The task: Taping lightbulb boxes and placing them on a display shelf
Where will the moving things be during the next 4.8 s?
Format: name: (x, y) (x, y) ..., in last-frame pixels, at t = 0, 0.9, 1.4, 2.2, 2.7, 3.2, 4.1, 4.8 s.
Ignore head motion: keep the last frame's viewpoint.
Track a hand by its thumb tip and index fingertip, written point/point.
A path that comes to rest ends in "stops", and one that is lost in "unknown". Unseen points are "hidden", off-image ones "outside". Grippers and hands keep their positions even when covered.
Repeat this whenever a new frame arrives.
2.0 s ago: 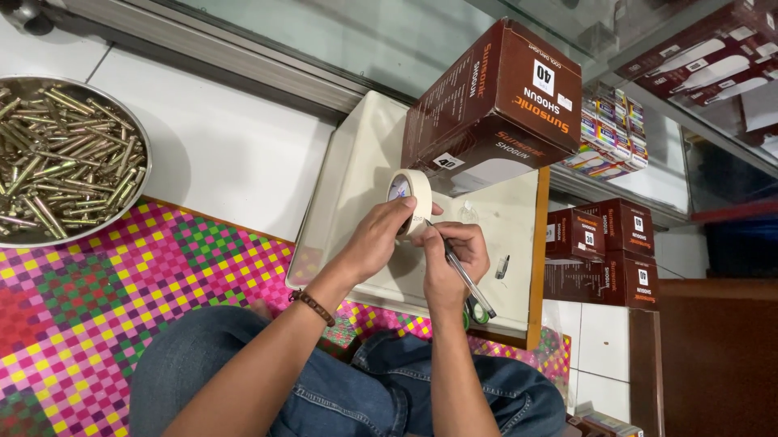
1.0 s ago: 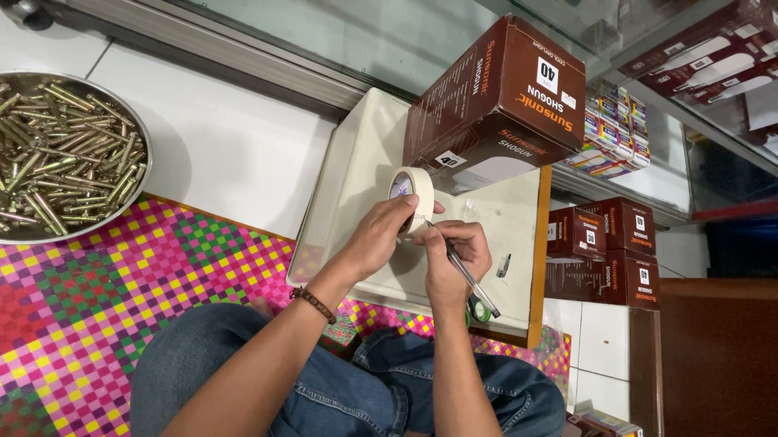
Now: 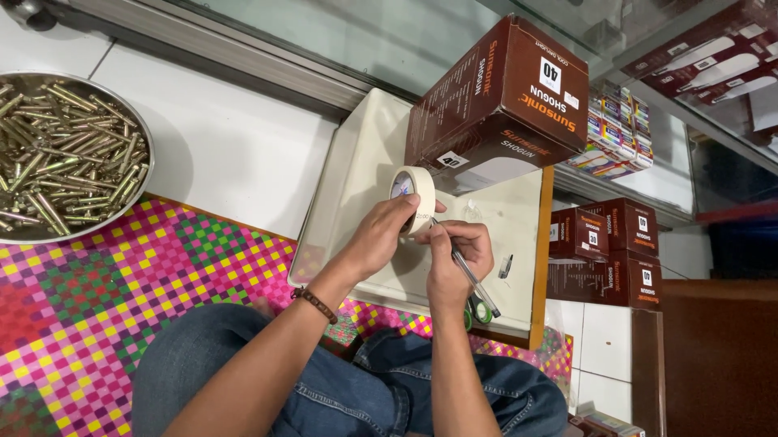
black and clear pen: (466, 268) (466, 269) (466, 270) (467, 269) (427, 248) hidden hidden hidden
left hand: (417, 192)/(427, 229) (418, 188)/(423, 228) (415, 187)/(424, 227) (415, 192)/(426, 230) (423, 228)/(433, 229) (421, 232)/(419, 230) stops
right hand: (438, 225)/(445, 233) (436, 228)/(444, 235) (436, 229)/(444, 236) (441, 226)/(448, 234) (444, 244)/(443, 212) (427, 224)/(433, 211) stops

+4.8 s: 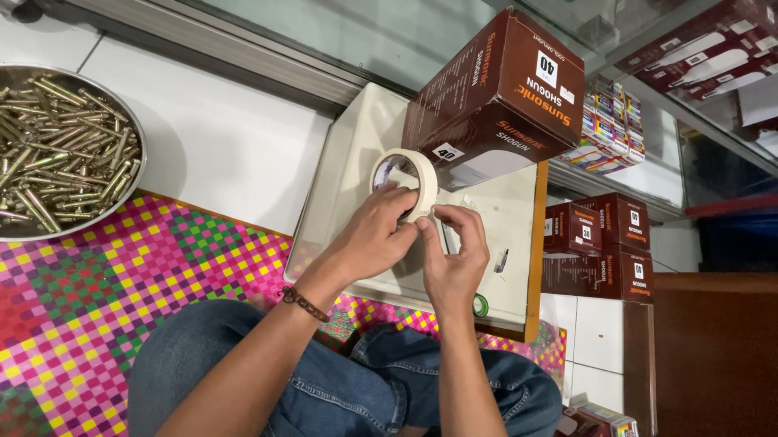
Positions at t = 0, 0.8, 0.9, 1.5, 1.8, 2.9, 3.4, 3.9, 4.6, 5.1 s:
roll of cream masking tape: (404, 183) (400, 183) (400, 182) (400, 178) (402, 180) (394, 216) (385, 202) (391, 201) (394, 205) (396, 210)
scissors with green and black handles: (478, 301) (478, 301) (478, 301) (478, 301) (478, 301) (478, 301) (478, 301) (460, 275) (454, 254) (448, 249)
left hand: (415, 223)/(416, 225) (406, 226)/(419, 210) (405, 228)/(422, 207) (402, 218)/(429, 188) (404, 220)/(433, 188) (411, 222)/(421, 221) (408, 203)/(408, 203) (416, 204)/(411, 201) (417, 212)/(415, 209) (421, 218)/(415, 212)
right hand: (422, 216)/(433, 208) (430, 217)/(428, 216) (431, 219)/(428, 217) (428, 224)/(437, 215) (424, 219)/(428, 218) (442, 231)/(443, 228) (472, 293)/(479, 281) (466, 312)/(475, 294) (458, 310)/(467, 263) (449, 292)/(462, 256)

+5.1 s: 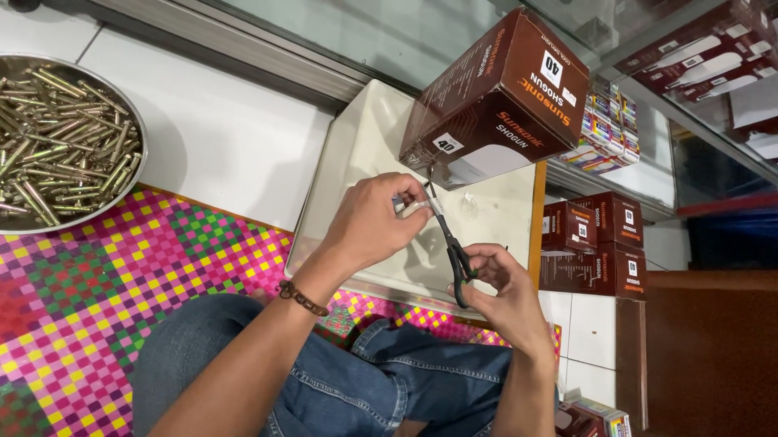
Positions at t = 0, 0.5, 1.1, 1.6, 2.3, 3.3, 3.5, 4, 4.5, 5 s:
roll of cream masking tape: (402, 206) (402, 205) (401, 204) (402, 209) (414, 234) stops
scissors with green and black handles: (452, 245) (452, 246) (453, 244) (479, 246) (470, 262) (464, 258) (462, 259) (473, 260) stops
large maroon Sunsonic 40 bulb box: (496, 101) (496, 101) (496, 101) (496, 101) (496, 101) (496, 101) (496, 101) (496, 101) (521, 91) (504, 89)
small masking tape label: (435, 206) (435, 207) (435, 206) (472, 198) (447, 224) (446, 201) (452, 206) (460, 229) (545, 161) (529, 144)
left hand: (425, 215)/(420, 209) (426, 214)/(421, 210) (425, 216)/(421, 206) (427, 237)/(448, 204) (442, 230)/(450, 214) (424, 208)/(451, 195) (429, 215)/(455, 201) (444, 236)/(473, 224) (544, 152)/(588, 129) (533, 154)/(576, 129)
right hand: (450, 289)/(463, 253) (451, 288)/(463, 255) (452, 287)/(464, 257) (468, 286)/(488, 258) (478, 308)/(489, 273) (472, 293)/(483, 290) (478, 291)/(483, 278) (470, 238)/(473, 236) (561, 176)/(570, 172) (556, 159)/(563, 154)

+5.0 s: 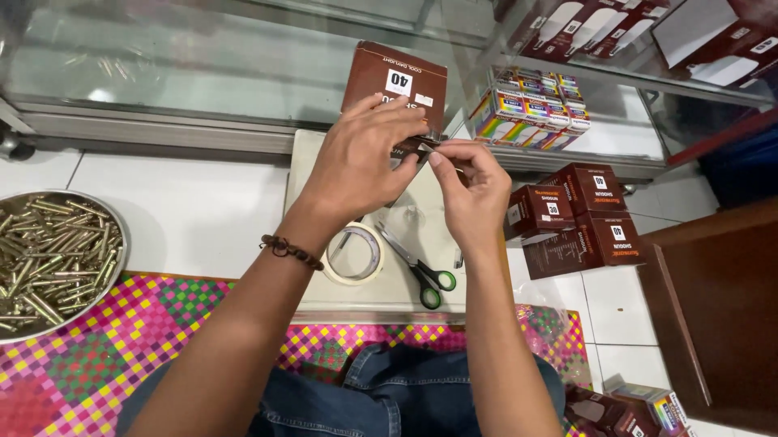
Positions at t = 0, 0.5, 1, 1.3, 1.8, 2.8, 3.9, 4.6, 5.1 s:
large maroon Sunsonic 40 bulb box: (394, 107) (393, 108) (393, 108) (394, 107) (395, 107) (390, 115) (635, 156) outside outside
left hand: (409, 158)/(433, 126) (412, 159)/(431, 129) (418, 147)/(431, 132) (420, 146)/(432, 132) (421, 150)/(431, 131) (326, 146)/(318, 123) (615, 256)/(608, 171) (716, 209)/(720, 154) (750, 158)/(761, 97)
right hand: (435, 156)/(440, 149) (431, 155)/(434, 149) (428, 155)/(433, 148) (432, 161)/(459, 140) (436, 149)/(458, 135) (402, 191)/(427, 149) (554, 208)/(628, 217) outside/(767, 204) outside/(777, 133)

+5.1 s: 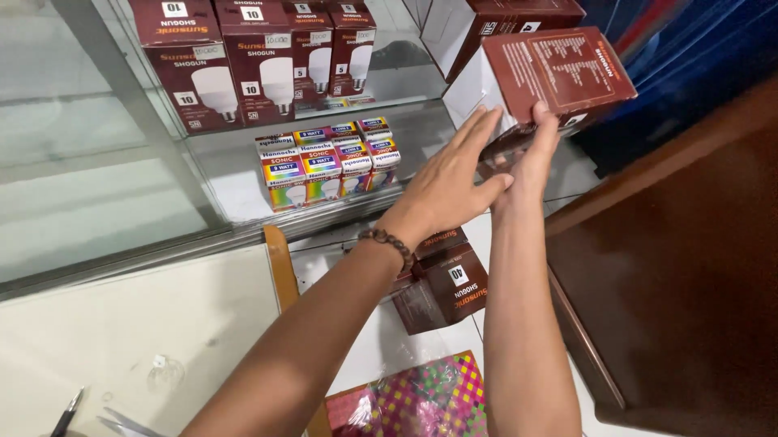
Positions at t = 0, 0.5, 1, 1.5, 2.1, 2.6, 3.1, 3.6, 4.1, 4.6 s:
large maroon Sunsonic 40 bulb box: (540, 91) (556, 61) (551, 60) (532, 59) (533, 61) (517, 44) stops
left hand: (508, 181)/(496, 108) (500, 143)/(487, 78) (487, 128)/(472, 73) (472, 132)/(457, 86) (474, 135)/(457, 90) (473, 130)/(458, 86) (461, 66)/(469, 30) (436, 4)/outside outside (346, 1)/(310, 16)
right hand: (548, 95)/(562, 119) (557, 73)/(554, 71) (553, 55)/(553, 72) (528, 40)/(518, 52) (491, 61)/(560, 78) (478, 75)/(552, 75) outside outside outside (408, 163)/(535, 147)

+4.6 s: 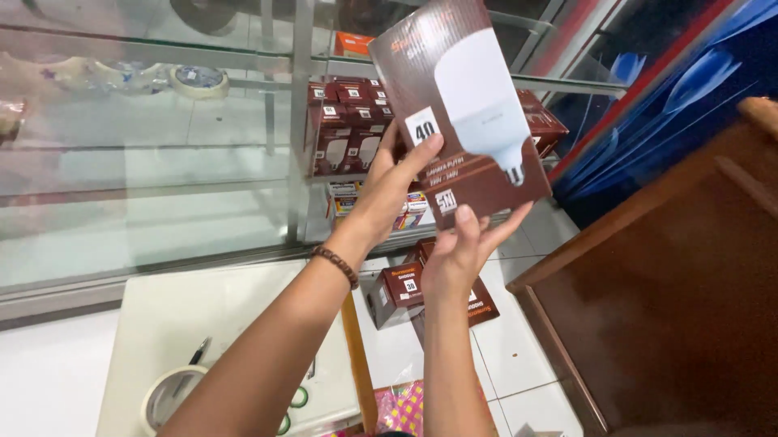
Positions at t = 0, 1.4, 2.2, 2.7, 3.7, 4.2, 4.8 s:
roll of cream masking tape: (177, 398) (177, 398) (177, 398) (176, 411) (113, 376) (129, 378) (140, 382)
black and clear pen: (190, 367) (190, 367) (190, 367) (190, 367) (190, 355) (208, 359) (232, 388)
scissors with green and black handles: (292, 405) (292, 405) (292, 405) (254, 395) outside stops
large maroon Sunsonic 40 bulb box: (459, 112) (157, 257) (159, 271) stops
left hand: (460, 128)/(410, 116) (123, 319)/(88, 258) (127, 348)/(103, 308) (174, 423)/(156, 405) (95, 414)/(93, 403) (102, 417)/(106, 407) (107, 397)/(120, 407)
right hand: (462, 198)/(532, 198) (189, 309)/(228, 257) (206, 339)/(239, 293) (229, 431)/(230, 408) (159, 404)/(167, 380) (171, 395)/(182, 385) (196, 406)/(202, 392)

